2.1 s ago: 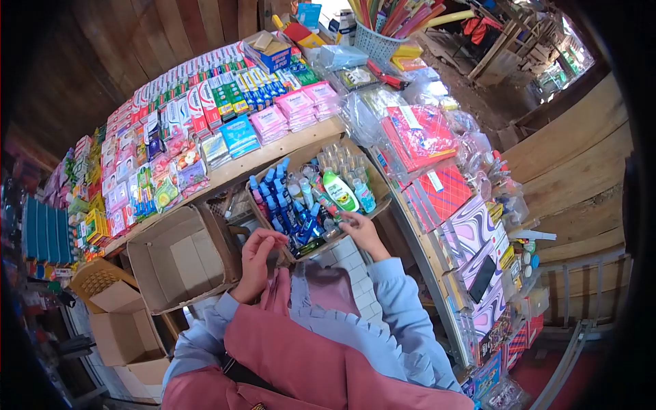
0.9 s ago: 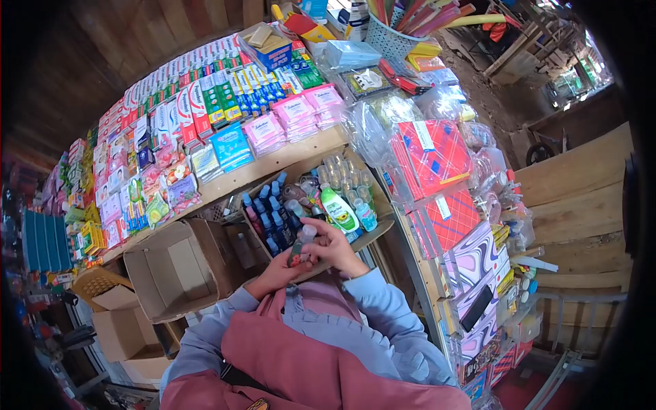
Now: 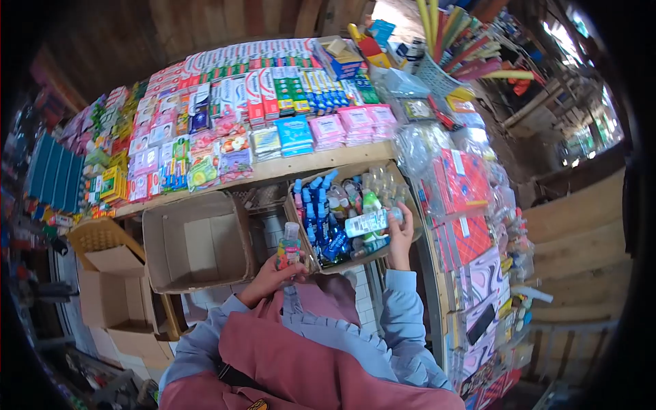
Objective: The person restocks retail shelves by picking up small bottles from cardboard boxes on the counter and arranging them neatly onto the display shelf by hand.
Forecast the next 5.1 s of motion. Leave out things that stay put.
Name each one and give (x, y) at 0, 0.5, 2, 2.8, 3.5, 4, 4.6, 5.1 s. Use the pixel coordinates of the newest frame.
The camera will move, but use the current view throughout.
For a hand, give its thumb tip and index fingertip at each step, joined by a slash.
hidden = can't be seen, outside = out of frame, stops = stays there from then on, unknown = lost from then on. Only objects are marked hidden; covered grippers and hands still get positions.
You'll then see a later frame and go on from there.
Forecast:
clear bottle with red and green label: (292, 247) (353, 319) outside hidden hidden hidden hidden hidden
teal bottle with clear cap: (372, 221) (380, 337) hidden hidden hidden hidden hidden hidden
left hand: (298, 266)/(302, 254) (349, 352)/(363, 322) unknown
right hand: (391, 214)/(397, 204) (415, 337)/(419, 311) unknown

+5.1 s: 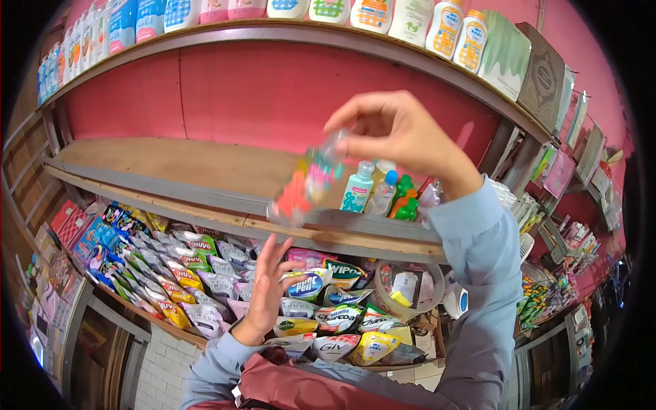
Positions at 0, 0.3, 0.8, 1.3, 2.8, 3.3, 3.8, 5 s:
clear bottle with red and green label: (309, 182) (325, 178) (330, 185) (330, 185) hidden hidden hidden hidden
left hand: (264, 274)/(277, 240) (254, 303)/(264, 283) (242, 302)/(252, 288) (241, 305)/(252, 294) outside unknown
right hand: (341, 155)/(332, 139) (331, 159)/(327, 147) (335, 170)/(330, 158) (336, 171)/(329, 158) outside unknown

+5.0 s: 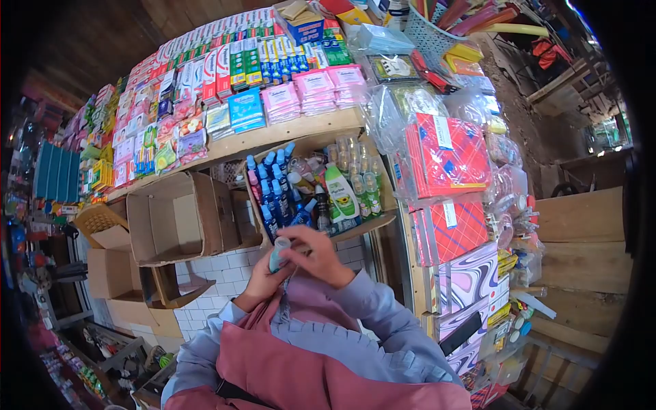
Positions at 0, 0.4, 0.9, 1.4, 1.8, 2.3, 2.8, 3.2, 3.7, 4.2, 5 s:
teal bottle with clear cap: (279, 255) (262, 272) (255, 278) (244, 281) (232, 295) (241, 286) (266, 291) (236, 307) (173, 377) outside outside
white and green bottle with green cap: (340, 192) (336, 190) (334, 187) (304, 218) (319, 218) (319, 218) (319, 218) (319, 218) (319, 218) hidden hidden
clear bottle with blue and yellow label: hidden hidden hidden hidden hidden (332, 189) (275, 283) (229, 304) (155, 382) outside outside
left hand: (293, 266)/(290, 246) (271, 278)/(269, 265) (257, 284)/(254, 271) (247, 287)/(244, 275) (236, 297)/(231, 285) (240, 295)/(238, 282) (263, 302)/(268, 291) (209, 326)/(217, 316) (154, 400)/(152, 392) outside outside
right hand: (284, 256)/(283, 235) (334, 192)/(333, 170) (331, 197)/(331, 169) (304, 227)/(295, 215) (329, 173)/(322, 158) (332, 195)/(334, 185) (259, 272)/(255, 256) (197, 289)/(193, 282) (131, 385)/(131, 381) outside unknown

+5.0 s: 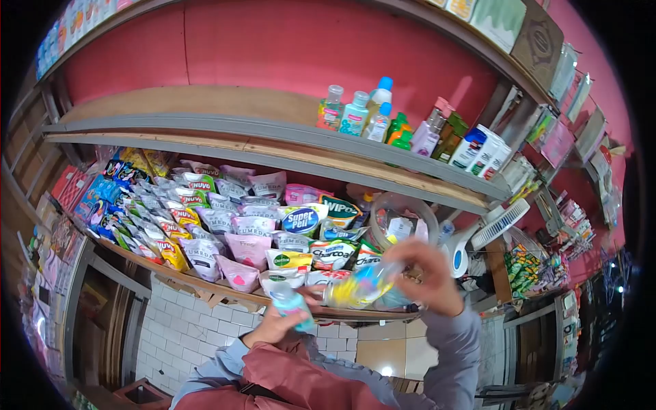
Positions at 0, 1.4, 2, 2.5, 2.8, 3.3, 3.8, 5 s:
teal bottle with clear cap: (291, 305) (225, 222) (230, 225) (254, 184) (295, 112) (373, 47) (355, 81) (350, 97)
clear bottle with blue and yellow label: (361, 286) (326, 101) (324, 104) (320, 95) (320, 95) (320, 95) (322, 93) (326, 97)
left hand: (307, 315)/(311, 300) (233, 223)/(238, 218) (238, 226)/(244, 221) (257, 188)/(270, 172) (313, 123)/(324, 110) (336, 56)/(345, 54) (341, 79)/(347, 84) (339, 78)/(342, 87)
right hand: (391, 277)/(390, 258) (337, 86)/(334, 80) (338, 83)/(333, 81) (303, 74)/(295, 64) (319, 91)/(311, 80) (396, 40)/(389, 30) (365, 78)/(359, 71) (353, 86)/(353, 85)

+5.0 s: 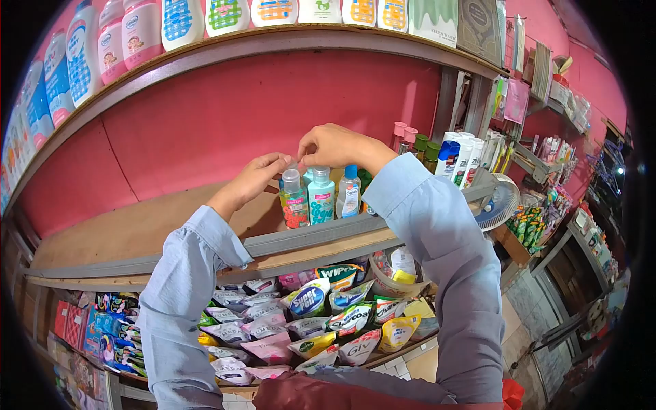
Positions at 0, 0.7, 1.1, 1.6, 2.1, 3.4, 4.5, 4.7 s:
left hand: (287, 158)/(293, 163) (288, 158)/(295, 168) (263, 133)/(266, 120) (299, 396)/(302, 387) outside unknown
right hand: (306, 161)/(305, 158) (331, 146)/(327, 138) (355, 153)/(351, 132) (345, 377)/(336, 374) outside unknown

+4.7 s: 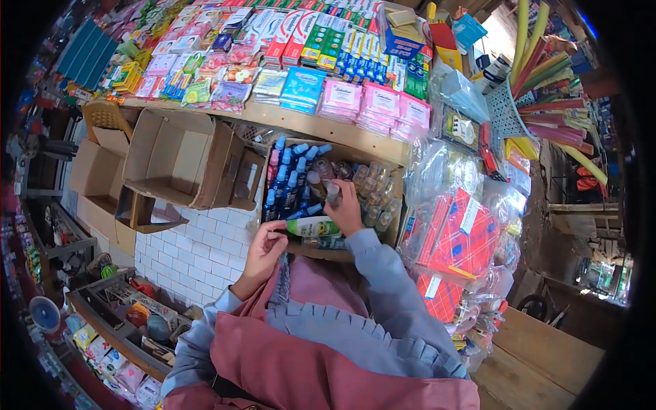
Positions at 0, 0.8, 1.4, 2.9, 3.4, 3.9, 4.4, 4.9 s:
clear bottle with red and green label: (333, 195) (248, 244) (234, 257) (135, 385) (115, 406) hidden hidden hidden
dark blue spray bottle: hidden hidden hidden (122, 364) (106, 395) (92, 397) outside outside
left hand: (285, 242)/(283, 225) (256, 243)/(261, 234) (240, 256)/(247, 248) (134, 390)/(138, 376) (115, 403)/(112, 396) (93, 397)/(92, 392) (103, 407)/outside (111, 408)/outside
right hand: (327, 204)/(334, 183) (362, 218)/(360, 204) (321, 236)/(318, 220) (125, 366)/(121, 361) (108, 402)/(109, 407) unknown

